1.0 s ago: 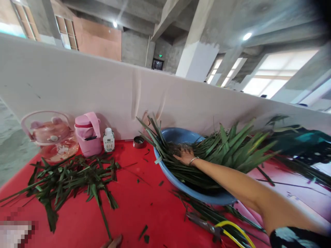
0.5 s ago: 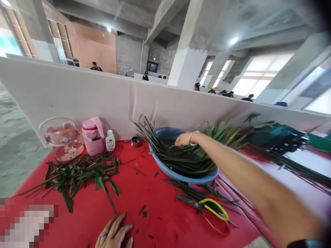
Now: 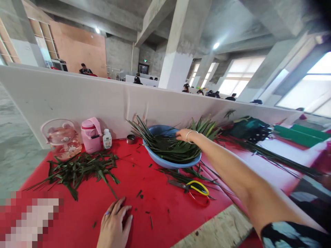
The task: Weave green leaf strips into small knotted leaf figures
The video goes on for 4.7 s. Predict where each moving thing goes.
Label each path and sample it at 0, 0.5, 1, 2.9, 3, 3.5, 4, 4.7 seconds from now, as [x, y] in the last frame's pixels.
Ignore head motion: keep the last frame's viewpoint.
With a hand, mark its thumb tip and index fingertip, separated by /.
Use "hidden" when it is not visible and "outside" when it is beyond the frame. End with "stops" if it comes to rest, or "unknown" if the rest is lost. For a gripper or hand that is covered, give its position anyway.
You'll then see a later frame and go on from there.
long green leaf: hidden hidden hidden [137, 186] [137, 185] [138, 187] [138, 199] [122, 192]
left hand: [127, 213]/[130, 206] [127, 213]/[130, 207] [127, 214]/[130, 207] [137, 151]/[133, 153] [136, 151]/[132, 152] [135, 159]/[131, 158] [140, 220]/[137, 219] [130, 204]/[127, 201]
right hand: [172, 133]/[173, 132] [174, 147]/[174, 144] [180, 131]/[178, 133] [137, 201]/[132, 198] [137, 201]/[132, 198] [137, 194]/[137, 200] [135, 192]/[135, 193] [129, 212]/[130, 207]

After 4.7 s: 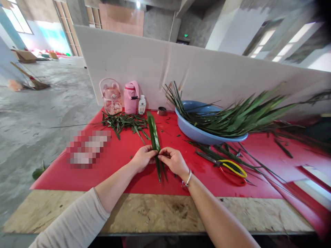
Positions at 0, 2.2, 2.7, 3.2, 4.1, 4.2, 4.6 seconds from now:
long green leaf: [155, 141] [100, 139] [118, 148] [109, 145] [162, 141] [165, 140] [169, 139]
red and yellow scissors: [220, 164] [205, 205] [189, 195] [174, 185] [207, 168] stops
short green leaf offcut: hidden hidden hidden hidden [177, 161] [175, 158] [183, 156]
left hand: [160, 152]/[157, 151] [162, 148]/[157, 147] [163, 149]/[158, 153] [165, 151]/[162, 155] [177, 176]/[173, 165] [180, 181]/[177, 169] [180, 183]/[179, 172]
right hand: [159, 156]/[160, 154] [197, 214]/[192, 195] unknown

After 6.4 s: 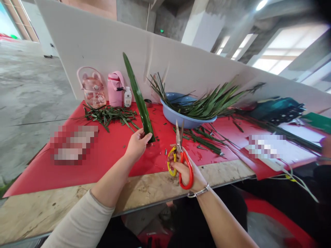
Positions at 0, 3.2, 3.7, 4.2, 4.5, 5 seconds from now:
long green leaf: [140, 101] [162, 119] [163, 118] [155, 121] [160, 116] [158, 118]
red and yellow scissors: [179, 154] hidden [178, 155] [180, 148] [181, 144] [180, 148]
left hand: [156, 134]/[153, 133] [176, 153]/[172, 143] [177, 157]/[172, 144] [173, 151]/[165, 140] [177, 158]/[170, 140] [173, 156]/[165, 135]

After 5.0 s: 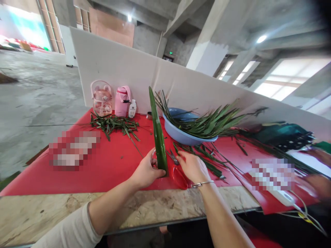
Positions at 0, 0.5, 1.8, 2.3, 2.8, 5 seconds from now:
long green leaf: [158, 132] [154, 136] [164, 144] [152, 132] [148, 135] [159, 139]
red and yellow scissors: [177, 165] [185, 167] [185, 167] [185, 167] [185, 167] hidden
left hand: [168, 173]/[162, 150] [157, 152]/[155, 153] [149, 153]/[148, 156] [152, 150]/[149, 153] [154, 148]/[152, 150] [164, 154]/[161, 152]
right hand: [176, 158]/[175, 155] [154, 155]/[155, 163] unknown

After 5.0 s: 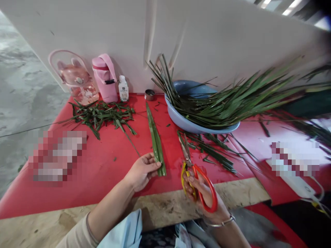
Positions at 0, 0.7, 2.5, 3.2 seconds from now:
long green leaf: [156, 140] [147, 134] [149, 136] [151, 139]
red and yellow scissors: hidden [175, 197] [174, 194] [173, 187]
left hand: [162, 164]/[158, 157] [163, 163]/[157, 155] [164, 166]/[159, 155] [167, 169]/[160, 156]

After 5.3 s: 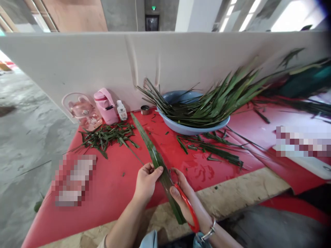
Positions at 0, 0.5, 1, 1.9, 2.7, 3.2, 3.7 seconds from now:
long green leaf: [158, 164] [164, 170] [166, 173] [156, 165] [152, 168] [161, 171] [162, 183]
red and yellow scissors: [178, 189] [178, 183] [178, 176] [173, 185] [164, 171] [168, 167] [168, 178]
left hand: [162, 167]/[158, 170] [165, 171]/[162, 173] [170, 172]/[164, 176] [156, 162]/[153, 163] [152, 161]/[150, 166] [154, 163]/[155, 168] [153, 162]/[151, 167]

